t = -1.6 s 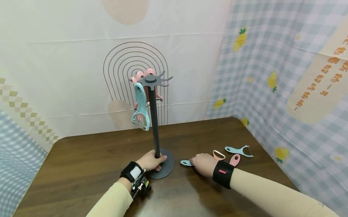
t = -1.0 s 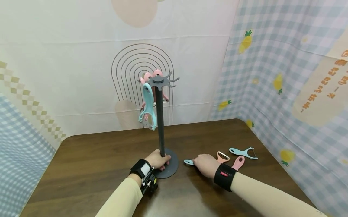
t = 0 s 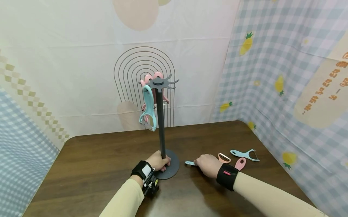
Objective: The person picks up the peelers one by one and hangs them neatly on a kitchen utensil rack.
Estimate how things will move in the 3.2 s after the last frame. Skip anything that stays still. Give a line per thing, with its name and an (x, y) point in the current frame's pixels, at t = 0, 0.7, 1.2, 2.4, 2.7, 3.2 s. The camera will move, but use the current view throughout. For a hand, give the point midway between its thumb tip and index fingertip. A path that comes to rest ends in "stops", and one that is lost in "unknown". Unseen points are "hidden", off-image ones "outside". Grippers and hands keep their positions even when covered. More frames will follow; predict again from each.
light blue peeler: (192, 163) (190, 137) (190, 112) (176, 84) (174, 85) (172, 88)
right hand: (200, 166) (195, 142) (192, 116) (176, 87) (175, 89) (172, 94)

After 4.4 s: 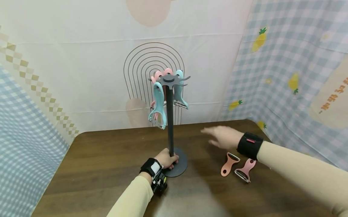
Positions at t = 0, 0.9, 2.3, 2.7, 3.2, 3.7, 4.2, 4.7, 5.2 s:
orange peeler: (229, 164) (228, 166) (218, 160) (217, 160) (215, 160) (211, 143) (206, 106) (202, 90) (197, 88)
right hand: (206, 136) (229, 163) (224, 160) (223, 161) (221, 161) (216, 146) (209, 110) (204, 92) (200, 92)

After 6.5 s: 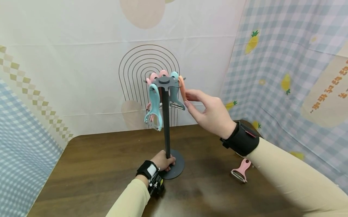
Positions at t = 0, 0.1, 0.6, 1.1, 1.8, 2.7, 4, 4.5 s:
pink peeler: (242, 170) (242, 170) (242, 170) (242, 170) (239, 171) (236, 166) (224, 140) (210, 116)
right hand: (187, 100) (189, 100) (202, 130) (225, 155) (243, 169) (238, 168) (225, 141) (212, 117)

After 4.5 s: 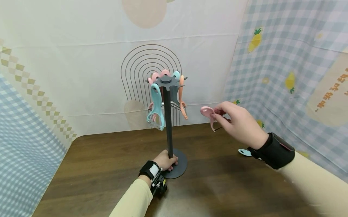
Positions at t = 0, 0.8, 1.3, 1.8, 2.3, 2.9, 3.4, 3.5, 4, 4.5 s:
pink peeler: (212, 116) (179, 103) (176, 104) (174, 104) (168, 106) stops
right hand: (215, 117) (182, 103) (180, 105) (180, 104) (190, 106) (223, 134) (245, 148) (245, 149) stops

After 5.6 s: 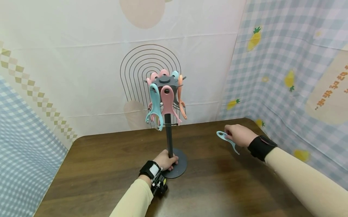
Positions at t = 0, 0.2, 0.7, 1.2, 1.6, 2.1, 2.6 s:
light blue peeler: (229, 140) (224, 139) (208, 136) (200, 115) (189, 105) (184, 103) hidden
right hand: (227, 137) (222, 135) (208, 132) (203, 108) (193, 97) (188, 95) unknown

